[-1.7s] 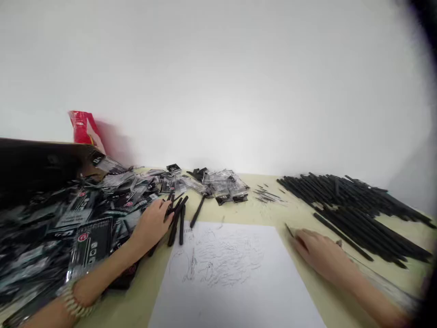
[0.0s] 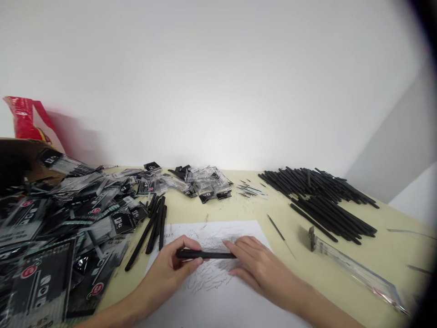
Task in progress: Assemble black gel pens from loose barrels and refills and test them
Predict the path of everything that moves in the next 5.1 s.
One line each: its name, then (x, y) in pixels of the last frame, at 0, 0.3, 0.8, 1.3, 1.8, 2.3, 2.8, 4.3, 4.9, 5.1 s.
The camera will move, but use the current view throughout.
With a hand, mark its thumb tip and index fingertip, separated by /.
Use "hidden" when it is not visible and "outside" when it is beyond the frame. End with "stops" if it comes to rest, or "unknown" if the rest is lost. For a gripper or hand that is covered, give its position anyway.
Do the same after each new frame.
black pen barrel: (220, 256) (223, 268) (238, 272) (267, 240) (241, 242) (228, 261) (231, 267) (226, 257) stops
black pen cap: (188, 254) (194, 267) (207, 278) (187, 262) (177, 241) (182, 238) stops
black tapered pen grip section: hidden hidden hidden (241, 240) (218, 236) (201, 259) (201, 265) (197, 258) stops
left hand: (203, 260)/(200, 255) (202, 269)/(203, 276) (214, 278)/(201, 304) (190, 249)/(171, 285) (179, 242)/(178, 241) (192, 269)/(198, 257) (194, 264)/(199, 265) (189, 260)/(194, 260) stops
right hand: (229, 272)/(222, 246) (230, 274)/(230, 277) (243, 275)/(245, 271) (275, 243)/(267, 247) (252, 249)/(244, 243) (242, 265)/(234, 265) (239, 272)/(232, 272) (247, 251)/(249, 268) (242, 255)/(241, 260) (243, 253)/(246, 269)

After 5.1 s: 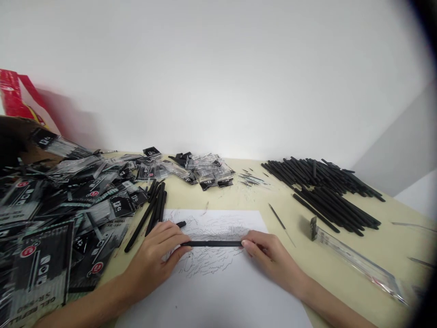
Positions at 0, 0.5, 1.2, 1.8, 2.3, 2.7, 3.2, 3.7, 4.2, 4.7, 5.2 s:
black pen barrel: (226, 243) (230, 242) (231, 247) (243, 219) (273, 204) (272, 210) (275, 212) (271, 208) (234, 219) (204, 236) (203, 237)
black tapered pen grip section: (195, 243) (197, 244) (199, 252) (200, 243) (199, 249) (199, 250) (199, 250) (199, 249) (199, 245) (201, 252) (196, 263)
thin gel ink refill: (281, 223) (281, 223) (281, 223) (281, 223) (281, 223) (281, 222) (281, 221) (281, 220) (239, 246) (212, 272) (198, 257)
left hand: (187, 245)/(191, 245) (188, 246)/(192, 245) (185, 251)/(182, 267) (186, 245)/(189, 251) (191, 251)/(196, 251) (190, 251)/(197, 249) (190, 251)/(197, 250) (190, 250)/(197, 250) (189, 249)/(202, 245) (195, 249)/(200, 246) (196, 240)/(190, 256)
right hand: (244, 240)/(246, 255) (247, 244)/(246, 245) (253, 246)/(255, 254) (259, 228)/(258, 226) (281, 211)/(284, 218) (281, 218)/(285, 223) (290, 224)/(291, 233) (282, 220)/(284, 229) (239, 237)/(239, 249) (210, 254)/(210, 265) (214, 255)/(216, 274)

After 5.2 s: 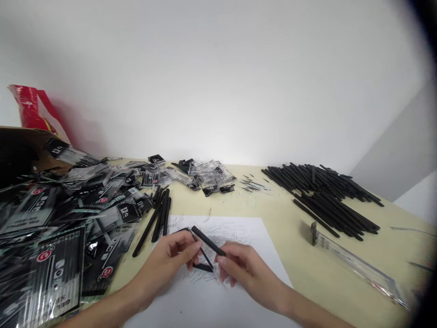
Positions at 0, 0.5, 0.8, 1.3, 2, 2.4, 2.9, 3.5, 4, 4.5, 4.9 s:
black pen barrel: (208, 241) (226, 239) (225, 240) (224, 242) (220, 249) (221, 265) (228, 251) (238, 233) (239, 231) (237, 234) (232, 241)
black tapered pen grip section: (201, 267) (201, 267) (201, 267) (201, 267) (201, 267) (201, 267) (201, 267) (193, 232) (188, 226) (190, 232) (196, 241)
thin gel ink refill: (207, 258) (169, 213) (173, 215) (174, 216) (192, 234) (197, 253) (205, 245) (218, 225) (219, 224) (215, 230) (215, 237)
left hand: (202, 243)/(197, 259) (168, 213)/(168, 215) (172, 215)/(172, 217) (175, 216)/(173, 218) (189, 234)/(190, 240) (199, 261)/(200, 261) (197, 262)/(197, 244) (185, 239)/(185, 234) (179, 232)/(180, 229) (181, 237)/(183, 233) (185, 242)/(188, 238)
right hand: (220, 258)/(221, 277) (242, 250)/(239, 256) (241, 253)/(238, 259) (241, 255)/(239, 261) (239, 261)/(235, 263) (233, 275)/(221, 265) (238, 254)/(230, 254) (248, 239)/(239, 236) (250, 238)/(241, 234) (250, 242)/(240, 236) (247, 246)/(235, 238)

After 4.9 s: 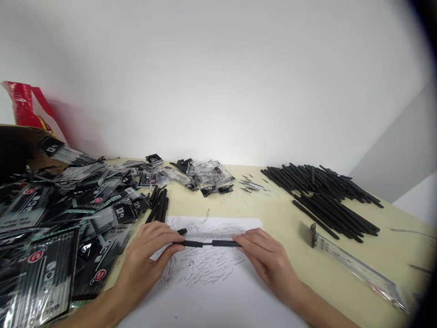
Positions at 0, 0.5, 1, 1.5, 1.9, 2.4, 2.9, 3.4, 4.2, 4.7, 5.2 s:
black pen barrel: (229, 243) (223, 253) (223, 253) (222, 255) (222, 255) (223, 258) (224, 263) (229, 264) (227, 266) stops
black tapered pen grip section: (191, 243) (194, 248) (194, 248) (194, 249) (194, 250) (194, 253) (195, 256) (196, 256) (196, 258) (197, 261) (196, 263)
left hand: (181, 244)/(184, 240) (184, 248)/(186, 246) (185, 248)/(187, 247) (184, 248)/(186, 247) (185, 250)/(188, 247) (185, 251)/(186, 252) (185, 254)/(185, 261) (187, 254)/(186, 259) (188, 256)/(188, 261) (190, 260)/(189, 265) (191, 263)/(199, 259)
right hand: (245, 248)/(232, 240) (238, 260)/(227, 249) (239, 261)/(226, 250) (239, 263)/(225, 254) (239, 263)/(226, 252) (238, 267)/(226, 259) (239, 261)/(228, 267) (234, 271)/(233, 268) (229, 276)/(227, 272) (232, 271)/(233, 279) (231, 273)/(230, 274)

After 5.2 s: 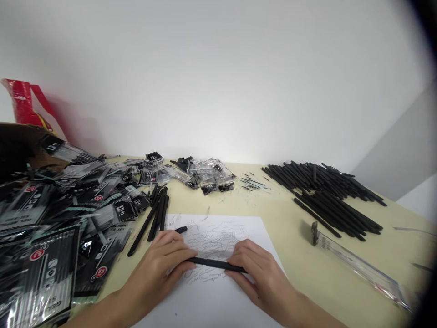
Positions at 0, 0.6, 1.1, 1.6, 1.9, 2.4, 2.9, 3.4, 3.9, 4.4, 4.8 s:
black pen barrel: (226, 265) (227, 277) (226, 270) (227, 271) (225, 275) (226, 277) (227, 276) (228, 279) (226, 275) (225, 272) (224, 281)
right hand: (231, 271)/(230, 272) (227, 281)/(228, 288) (224, 282)/(221, 266) (226, 280)/(223, 269) (227, 275)/(229, 289) (228, 278)/(227, 287) (225, 284)/(224, 278) (228, 282)/(234, 290) (229, 278)/(224, 284) (230, 278)/(231, 280) (226, 283)/(232, 308)

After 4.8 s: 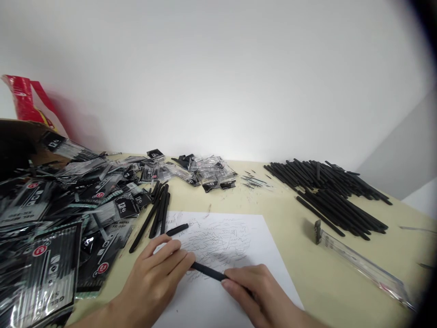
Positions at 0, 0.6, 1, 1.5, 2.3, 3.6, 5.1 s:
black pen barrel: (225, 279) (226, 278) (226, 283) (228, 274) (225, 283) (264, 246) (261, 240)
black tapered pen grip section: (198, 266) (201, 271) (202, 275) (202, 267) (201, 274) (228, 256) (241, 263)
left hand: (185, 261)/(196, 262) (194, 266)/(204, 266) (186, 279)/(200, 275) (197, 266)/(205, 259) (192, 268)/(204, 276) (192, 254)/(202, 236) (175, 240)/(189, 233)
right hand: (227, 281)/(234, 306) (228, 283)/(226, 278) (229, 278)/(231, 309) (232, 280)/(228, 286) (229, 288)/(229, 281) (246, 250)/(240, 255) (251, 245)/(249, 257)

